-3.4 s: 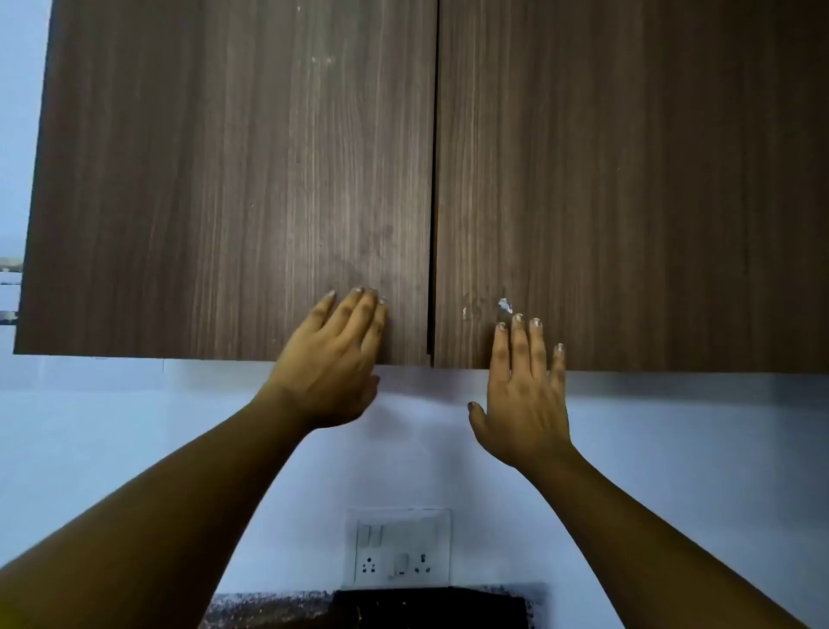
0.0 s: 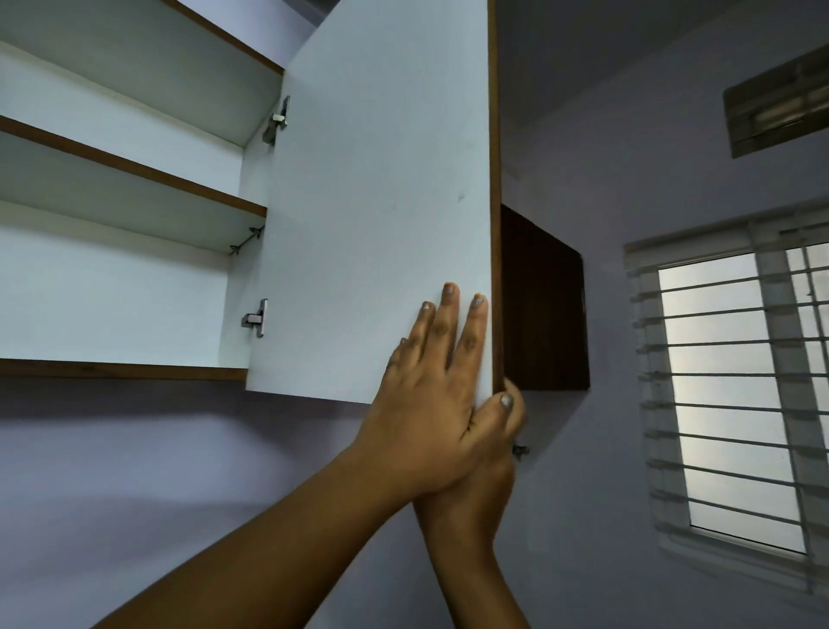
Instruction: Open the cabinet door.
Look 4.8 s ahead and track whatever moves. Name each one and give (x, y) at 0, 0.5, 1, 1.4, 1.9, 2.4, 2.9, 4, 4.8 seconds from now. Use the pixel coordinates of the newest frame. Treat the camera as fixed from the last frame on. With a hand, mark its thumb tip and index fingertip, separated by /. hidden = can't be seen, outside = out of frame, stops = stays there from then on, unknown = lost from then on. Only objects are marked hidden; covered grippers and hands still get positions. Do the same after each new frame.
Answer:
right wooden cabinet door: (382, 208) (165, 194) (165, 194) (165, 194) (165, 194) (165, 194) hidden hidden hidden
left hand: (506, 388)/(479, 292) (232, 412)/(236, 332) outside outside outside outside unknown

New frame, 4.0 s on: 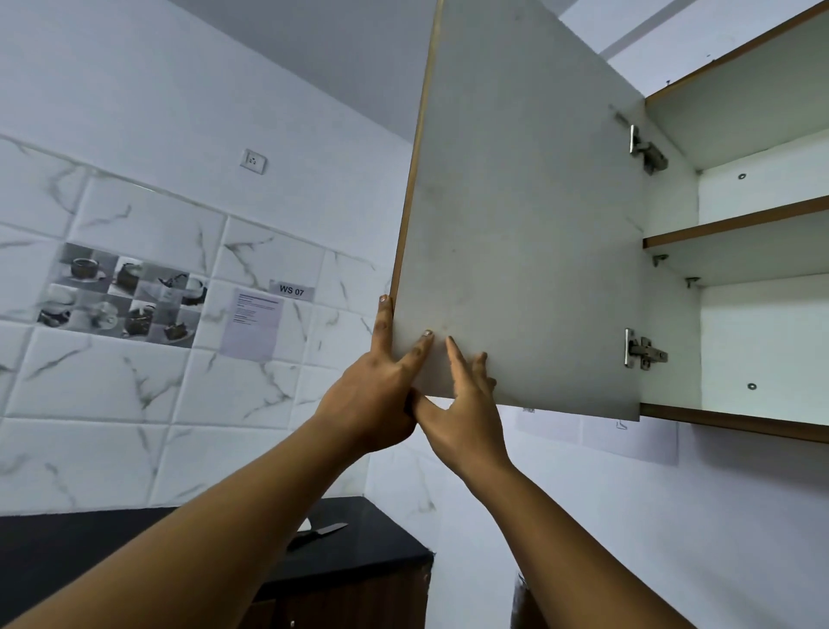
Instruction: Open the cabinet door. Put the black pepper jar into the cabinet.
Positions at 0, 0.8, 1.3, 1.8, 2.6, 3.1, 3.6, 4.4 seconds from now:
left wooden cabinet door: (521, 227) (534, 295) stops
left hand: (407, 395)/(434, 325) (557, 591)/(536, 471) unknown
right hand: (404, 386)/(450, 331) (519, 571)/(547, 462) unknown

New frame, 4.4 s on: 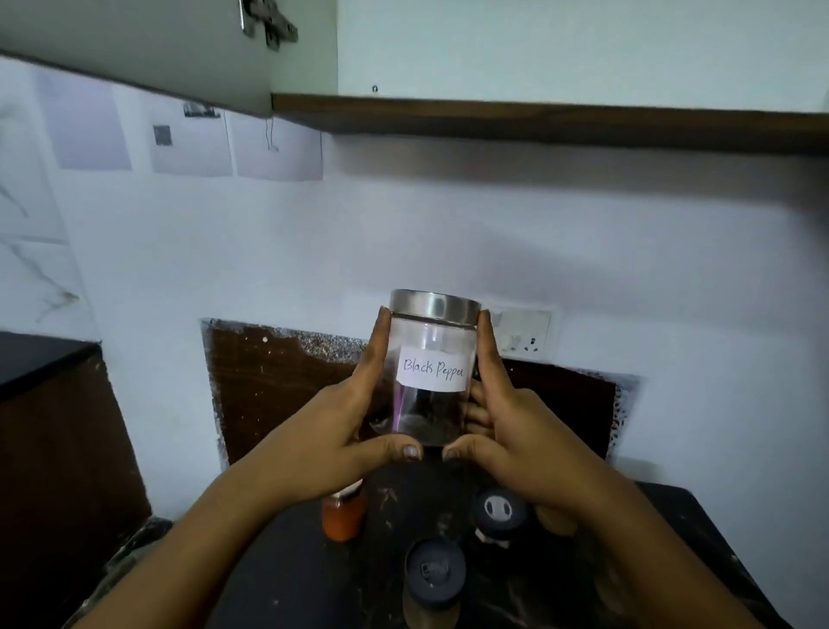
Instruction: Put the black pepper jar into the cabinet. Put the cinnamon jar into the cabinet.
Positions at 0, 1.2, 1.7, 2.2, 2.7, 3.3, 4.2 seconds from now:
black pepper jar: (431, 370) (330, 37) (325, 55) stops
left hand: (433, 440)/(383, 297) (337, 86)/outside (319, 85)/(296, 19) (310, 98)/(296, 72) (380, 226)/(382, 186) outside/(507, 594) outside
right hand: (434, 444)/(490, 307) (336, 73)/outside (329, 86)/(348, 7) (325, 73)/(361, 13) (377, 224)/(373, 180) outside/(495, 578) outside

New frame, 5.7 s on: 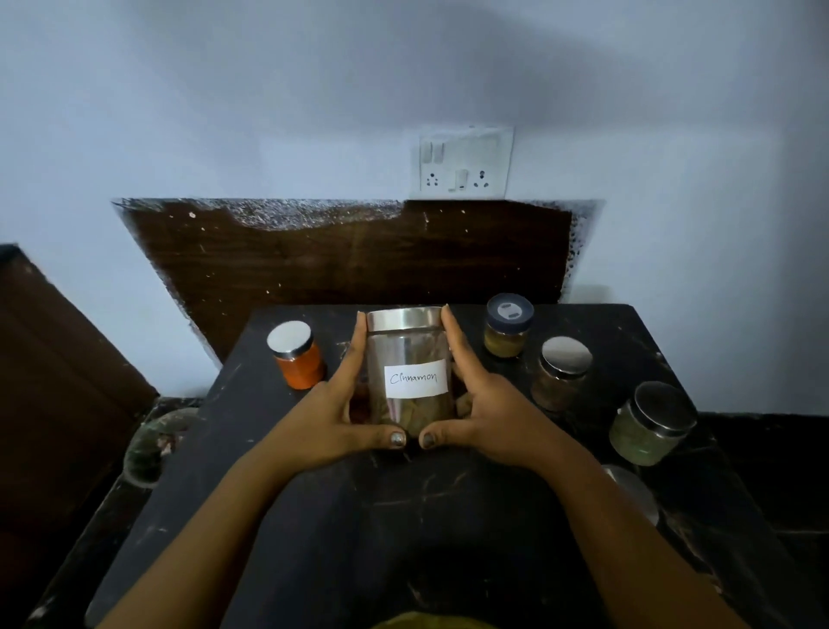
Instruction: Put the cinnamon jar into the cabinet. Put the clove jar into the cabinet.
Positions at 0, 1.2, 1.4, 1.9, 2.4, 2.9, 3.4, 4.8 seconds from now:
cinnamon jar: (409, 374) outside outside outside outside outside outside outside
clove jar: (631, 497) hidden hidden hidden hidden hidden hidden (620, 477)
left hand: (408, 432)/(359, 305) outside outside outside outside outside outside (628, 521)/(600, 423)
right hand: (413, 432)/(447, 300) outside outside outside outside outside outside (610, 518)/(604, 432)

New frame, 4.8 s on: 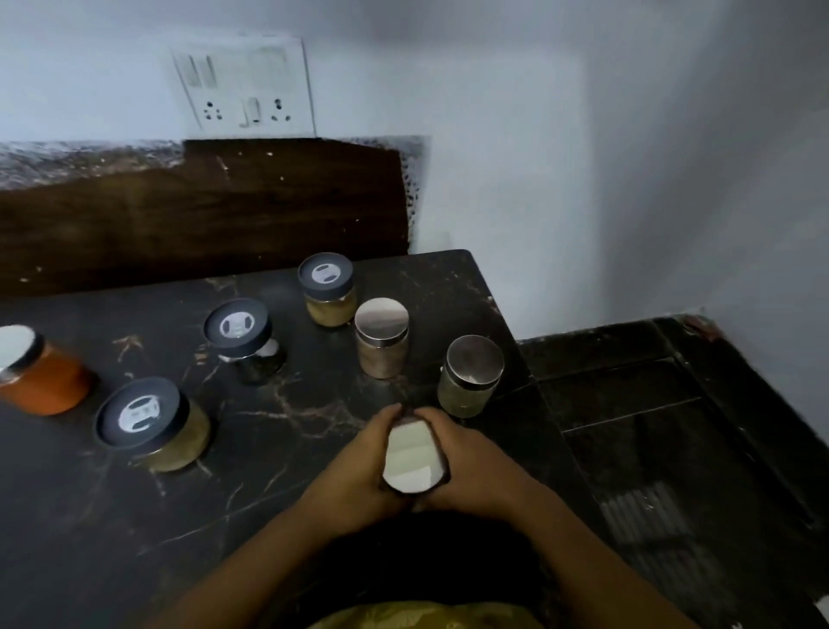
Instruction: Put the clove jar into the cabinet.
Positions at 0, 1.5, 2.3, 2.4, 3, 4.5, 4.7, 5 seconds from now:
clove jar: (414, 458) outside hidden hidden hidden hidden hidden hidden
left hand: (425, 501)/(403, 396) outside unknown
right hand: (403, 507)/(407, 405) outside unknown

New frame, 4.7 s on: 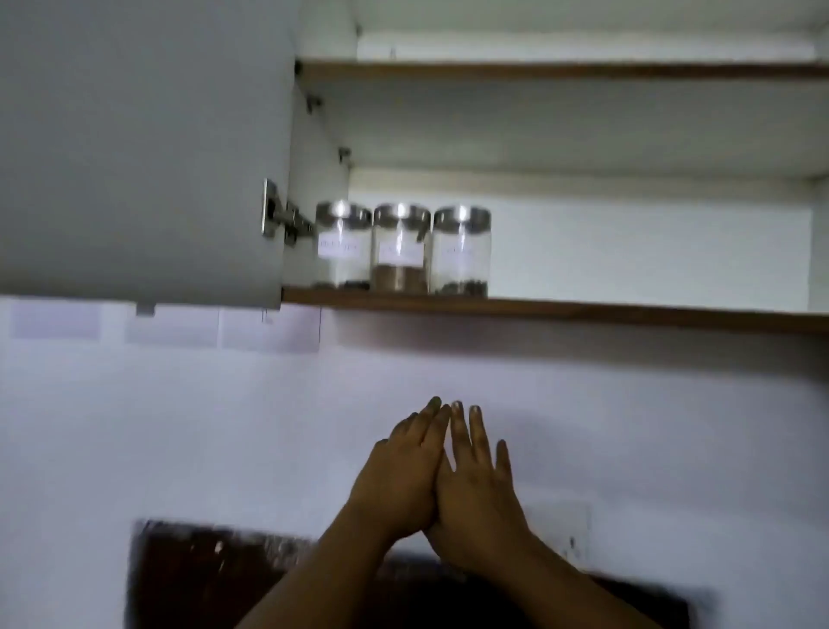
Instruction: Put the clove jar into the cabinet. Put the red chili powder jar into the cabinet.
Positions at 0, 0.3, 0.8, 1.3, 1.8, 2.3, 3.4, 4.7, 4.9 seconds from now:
red chili powder jar: outside outside outside outside outside outside (622, 303) (528, 255) (526, 257)
left hand: (441, 475)/(448, 399) outside outside outside outside outside (660, 343)/(598, 276) (539, 299)/(523, 251) (538, 302)/(520, 254)
right hand: (415, 504)/(425, 416) outside outside outside outside outside (622, 366)/(703, 247) (548, 270)/(558, 269) (550, 272)/(551, 268)

